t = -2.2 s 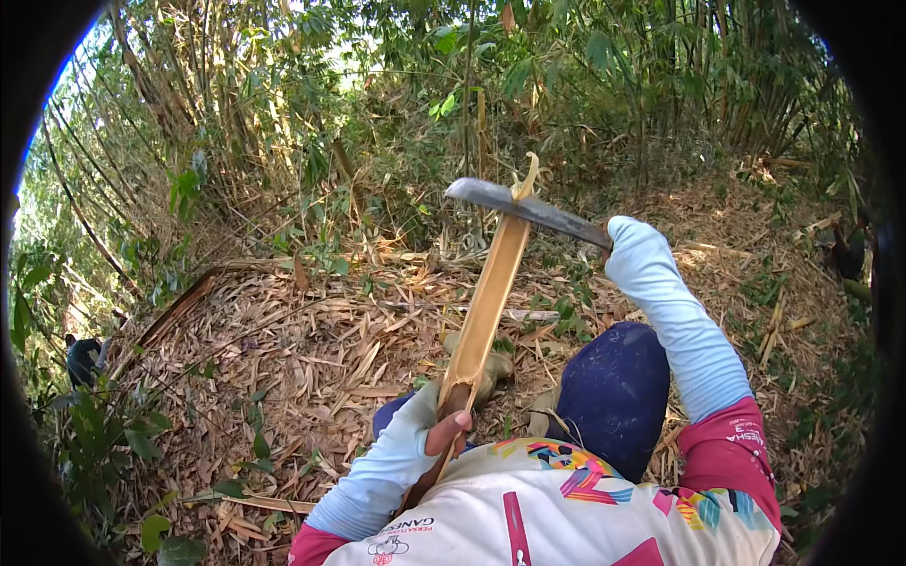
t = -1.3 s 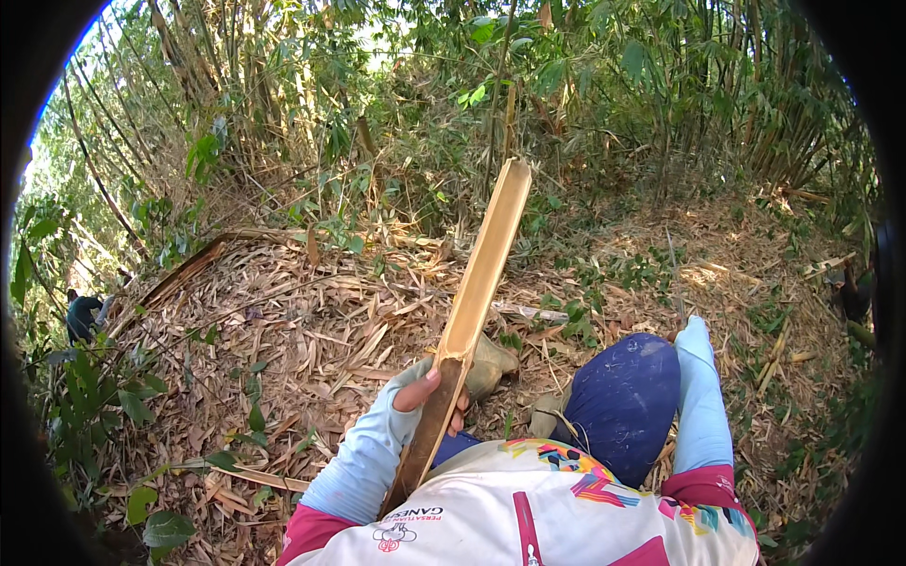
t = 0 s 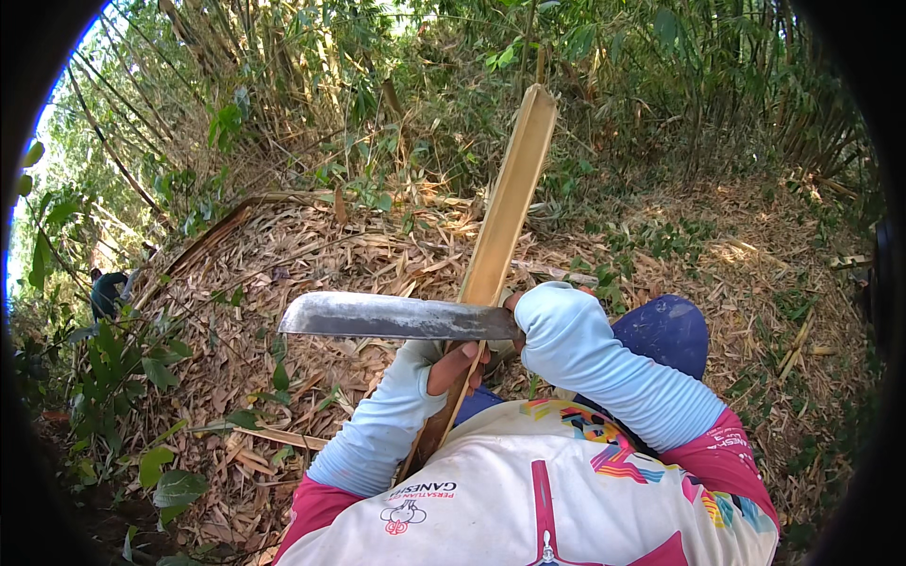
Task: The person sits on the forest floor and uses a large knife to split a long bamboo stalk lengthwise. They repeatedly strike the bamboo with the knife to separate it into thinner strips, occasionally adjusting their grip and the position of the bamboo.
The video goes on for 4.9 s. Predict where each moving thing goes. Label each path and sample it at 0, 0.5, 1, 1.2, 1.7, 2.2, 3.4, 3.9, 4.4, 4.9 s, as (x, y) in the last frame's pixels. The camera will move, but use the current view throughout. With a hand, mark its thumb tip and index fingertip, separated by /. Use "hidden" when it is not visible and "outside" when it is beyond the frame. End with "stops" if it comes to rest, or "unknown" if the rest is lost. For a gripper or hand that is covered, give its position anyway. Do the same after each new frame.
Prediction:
split bamboo stalk: (483, 286) (475, 286) (476, 293) (482, 284) (490, 281) (481, 301) (498, 270) (495, 274) (490, 265) (480, 287)
large steel machete: (411, 318) (404, 347) (415, 324) (428, 300) (427, 303) (450, 275) (440, 333) (440, 324) (450, 293) (466, 259)
left hand: (477, 343)/(481, 334) (479, 350)/(480, 328) (451, 386)/(474, 332) (459, 391)/(468, 338) (472, 391)/(484, 345) (472, 389)/(482, 347) (481, 388)/(484, 350) (480, 393)/(483, 352) (477, 395)/(482, 347) (473, 397)/(481, 350)
right hand: (529, 339)/(519, 320) (520, 352)/(508, 332) (521, 333)/(514, 317) (524, 309)/(519, 298) (530, 329)/(529, 322) (540, 291)/(541, 288) (557, 306)/(560, 300) (552, 328)/(549, 321) (549, 314)/(552, 309) (562, 291)/(565, 281)

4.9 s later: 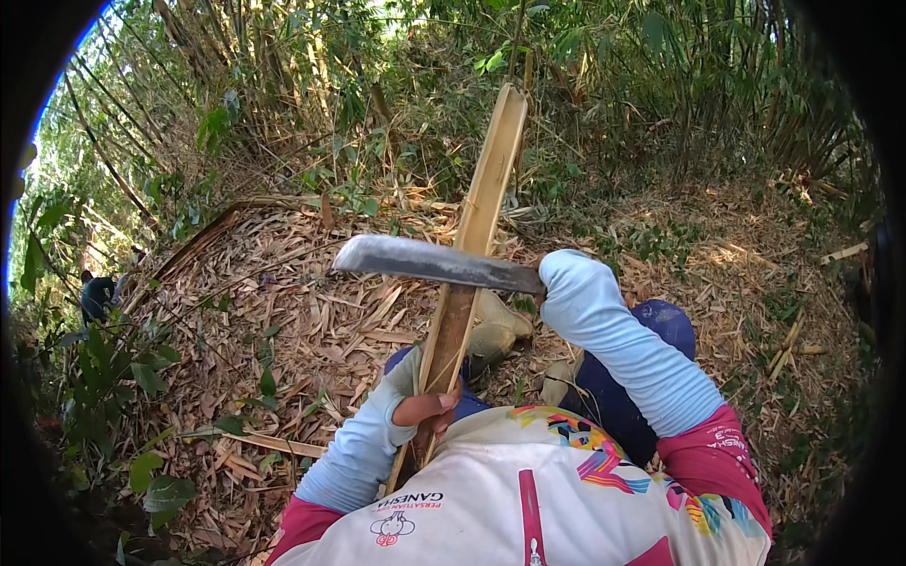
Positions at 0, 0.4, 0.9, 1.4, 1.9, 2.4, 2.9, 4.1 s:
split bamboo stalk: (459, 293) (469, 279) (476, 267) (479, 281) (479, 281) (487, 262) (485, 269) (505, 284)
large steel machete: (446, 265) (420, 326) (434, 289) (456, 237) (464, 241) (444, 288) (434, 302) (466, 255)
left hand: (453, 403)/(460, 356) (456, 402)/(460, 358) (458, 403)/(460, 367) (461, 407)/(463, 363) (462, 406)/(464, 366) (465, 407)/(468, 356) (464, 412)/(467, 363) (474, 421)/(476, 370)
right hand: (543, 296)/(545, 286) (541, 285)/(542, 280) (537, 320)/(541, 311) (554, 288)/(555, 279) (559, 287)/(561, 279) (556, 296)/(557, 291) (545, 316)/(546, 308) (580, 267)/(580, 257)

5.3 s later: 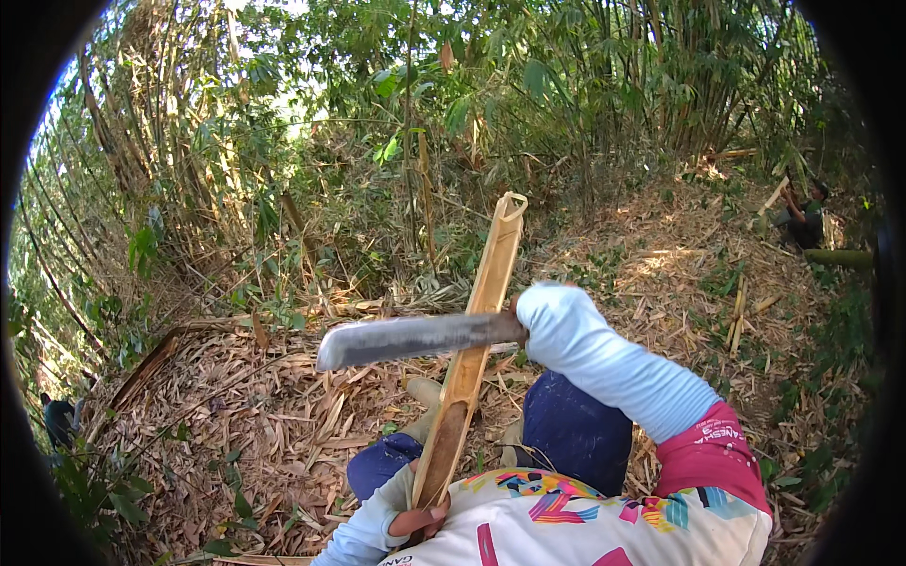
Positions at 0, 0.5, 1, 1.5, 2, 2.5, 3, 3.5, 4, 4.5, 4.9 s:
split bamboo stalk: (466, 371) (475, 365) (437, 370) (433, 377) (447, 353) (454, 357) (461, 365) (454, 371) (424, 366) (410, 367) (410, 364)
large steel machete: (429, 335) (570, 214) (393, 420) (396, 325) (399, 379) (406, 388) (459, 227) (474, 200) (542, 229) (369, 423) (375, 432)
left hand: (447, 509)/(444, 477) (445, 514)/(449, 479) (431, 502)/(429, 465) (429, 510)/(426, 470) (435, 507)/(433, 466) (438, 507)/(438, 469) (444, 504)/(443, 470) (435, 509)/(436, 480) (420, 496)/(423, 465) (414, 501)/(409, 462) (419, 507)/(409, 460)
right hand: (537, 302)/(531, 290) (583, 237)/(589, 232) (495, 405)/(485, 396) (494, 346)/(500, 347) (506, 354)/(508, 348) (511, 354)/(505, 344) (543, 284)/(543, 280) (549, 253)/(545, 247) (544, 308)/(549, 296) (476, 406)/(470, 390) (481, 398)/(469, 385)

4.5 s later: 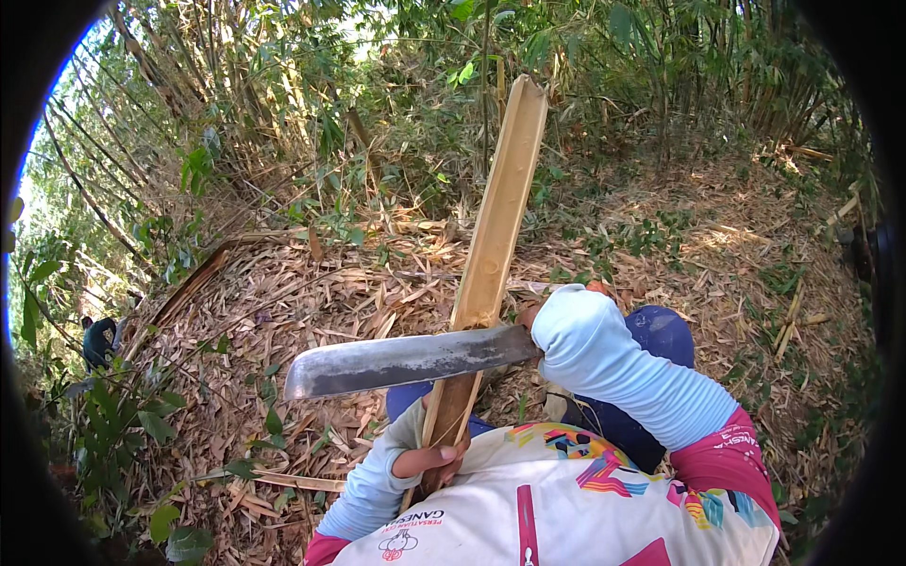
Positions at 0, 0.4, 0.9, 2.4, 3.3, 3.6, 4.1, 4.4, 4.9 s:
split bamboo stalk: (478, 300) (478, 297) (481, 286) (488, 301) (500, 314) (510, 310) (531, 329) (579, 321) (358, 272)
large steel machete: (422, 357) (426, 366) (451, 338) (434, 329) (459, 260) (529, 160) (545, 249) (569, 213) (602, 163)
left hand: (458, 452)/(459, 405) (461, 458)/(459, 403) (467, 455)/(465, 411) (462, 464)/(466, 412) (472, 471)/(476, 420) (478, 469)/(483, 423) (497, 463)/(504, 397) (505, 452)/(512, 388) (359, 360)/(384, 323)
right hand: (541, 354)/(538, 335) (546, 345)/(535, 328) (552, 316)/(543, 298) (553, 318)/(552, 310) (568, 300)/(571, 289) (599, 253)/(608, 241) (597, 271)/(592, 267) (638, 210)/(637, 198) (604, 245)/(613, 213)

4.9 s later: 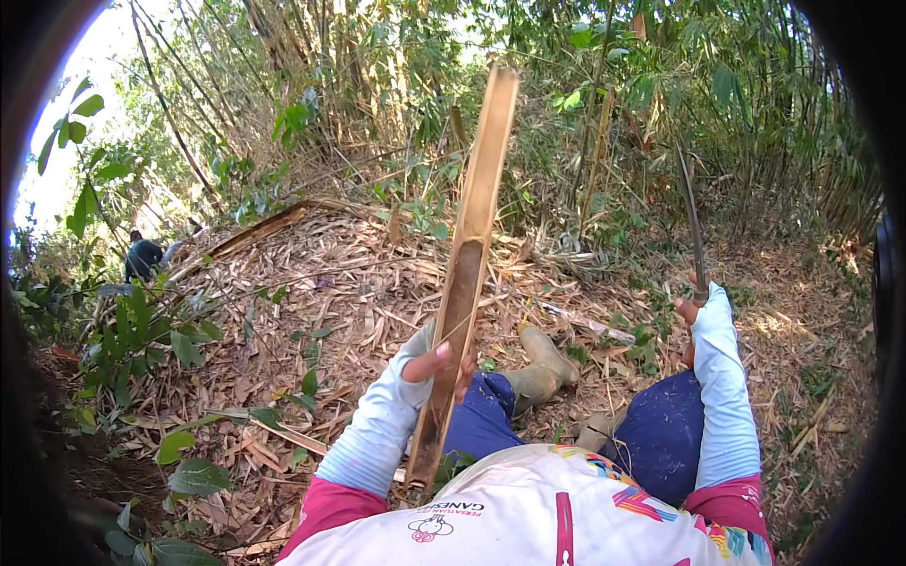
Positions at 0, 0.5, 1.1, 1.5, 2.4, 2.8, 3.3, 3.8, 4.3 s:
split bamboo stalk: (466, 266) (456, 227) (461, 239) (457, 240) (532, 317) (585, 300) (592, 331) (597, 339) (602, 346)
large steel machete: (694, 226) (666, 242) (608, 260) (631, 255) (755, 225) (773, 238) (773, 246) (770, 216) (763, 207)
left hand: (447, 348)/(472, 320) (479, 272)/(501, 273) (537, 275)/(507, 264) (570, 293)/(537, 265) (388, 283)/(489, 301) (349, 304)/(427, 283) (423, 341)/(426, 306) (432, 350)/(417, 348) (415, 326)/(408, 285)
right hand: (678, 302)/(692, 275) (646, 322)/(658, 296) (591, 357)/(613, 310) (610, 338)/(636, 294) (706, 307)/(736, 265) (737, 307)/(761, 272) (744, 312)/(771, 267) (750, 306)/(781, 250) (758, 299)/(784, 239)

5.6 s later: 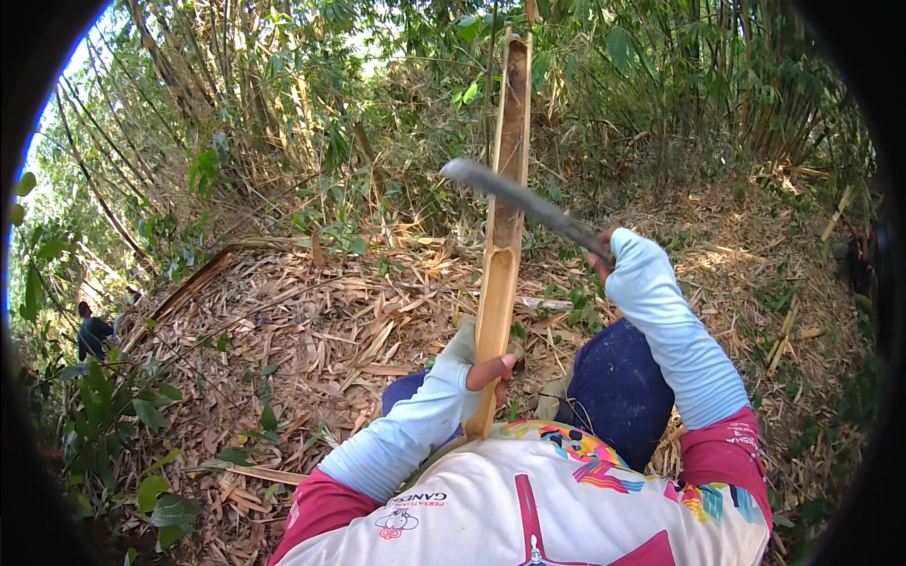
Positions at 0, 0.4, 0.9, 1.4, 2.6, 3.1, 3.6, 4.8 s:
split bamboo stalk: (501, 248) (494, 252) (474, 250) (469, 253) (489, 253) (511, 229) (542, 248) (479, 243)
large steel machete: (532, 205) (463, 298) (448, 357) (443, 328) (458, 218) (473, 257) (536, 137) (652, 182)
left hand: (515, 358)/(506, 337) (512, 370)/(500, 349) (507, 374)/(497, 360) (503, 373)/(492, 354) (510, 383)/(500, 359) (516, 389)/(508, 363) (526, 398)/(522, 379) (508, 378)/(492, 352)
right hand: (600, 263)/(602, 251) (556, 308)/(557, 302) (547, 318)/(545, 313) (544, 308)/(549, 310) (564, 260)/(565, 259) (588, 212)/(582, 205) (646, 162)/(642, 154) (646, 247)/(656, 234)

